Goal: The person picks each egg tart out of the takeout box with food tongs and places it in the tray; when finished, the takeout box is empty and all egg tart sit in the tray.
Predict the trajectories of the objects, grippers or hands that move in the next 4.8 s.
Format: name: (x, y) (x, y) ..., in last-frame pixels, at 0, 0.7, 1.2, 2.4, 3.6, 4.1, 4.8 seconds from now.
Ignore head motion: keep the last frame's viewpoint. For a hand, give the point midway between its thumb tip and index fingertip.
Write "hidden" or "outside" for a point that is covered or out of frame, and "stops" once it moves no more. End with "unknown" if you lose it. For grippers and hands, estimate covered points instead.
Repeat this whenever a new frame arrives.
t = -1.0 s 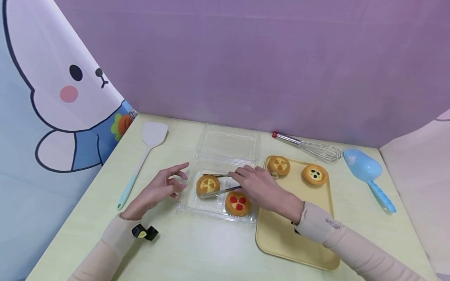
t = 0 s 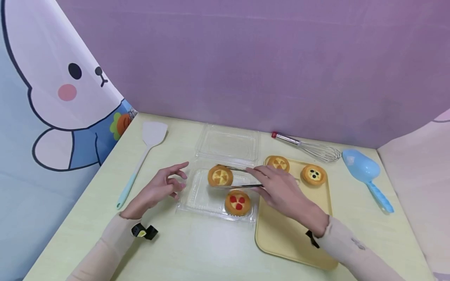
metal food tongs: (251, 178) (308, 183) (310, 199) (308, 204) (309, 204) (323, 203) (300, 184)
egg tart with yellow fruit pieces: (220, 176) (276, 173) (278, 189) (275, 194) stops
right hand: (247, 179) (303, 185) (307, 201) (305, 206) (307, 204) (321, 205) (292, 186)

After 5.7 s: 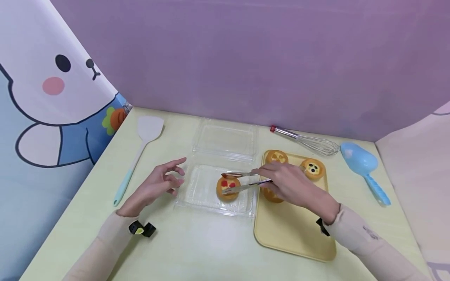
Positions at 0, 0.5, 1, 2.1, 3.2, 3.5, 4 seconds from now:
metal food tongs: (257, 179) (255, 183) (260, 180) (248, 175) (250, 178) (256, 175) (298, 166)
egg tart with red strawberry pieces: (228, 188) (230, 188) (230, 186) (222, 179) (224, 178) (228, 174) (264, 161)
right hand: (255, 181) (253, 184) (257, 181) (245, 177) (248, 178) (254, 177) (293, 168)

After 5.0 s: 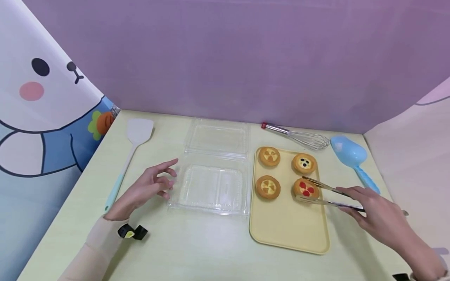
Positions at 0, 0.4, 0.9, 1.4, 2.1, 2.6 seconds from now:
metal food tongs: (342, 198) (338, 200) (340, 200) (341, 201) (344, 201) (357, 196)
right hand: (337, 201) (335, 203) (336, 204) (337, 204) (341, 203) (351, 197)

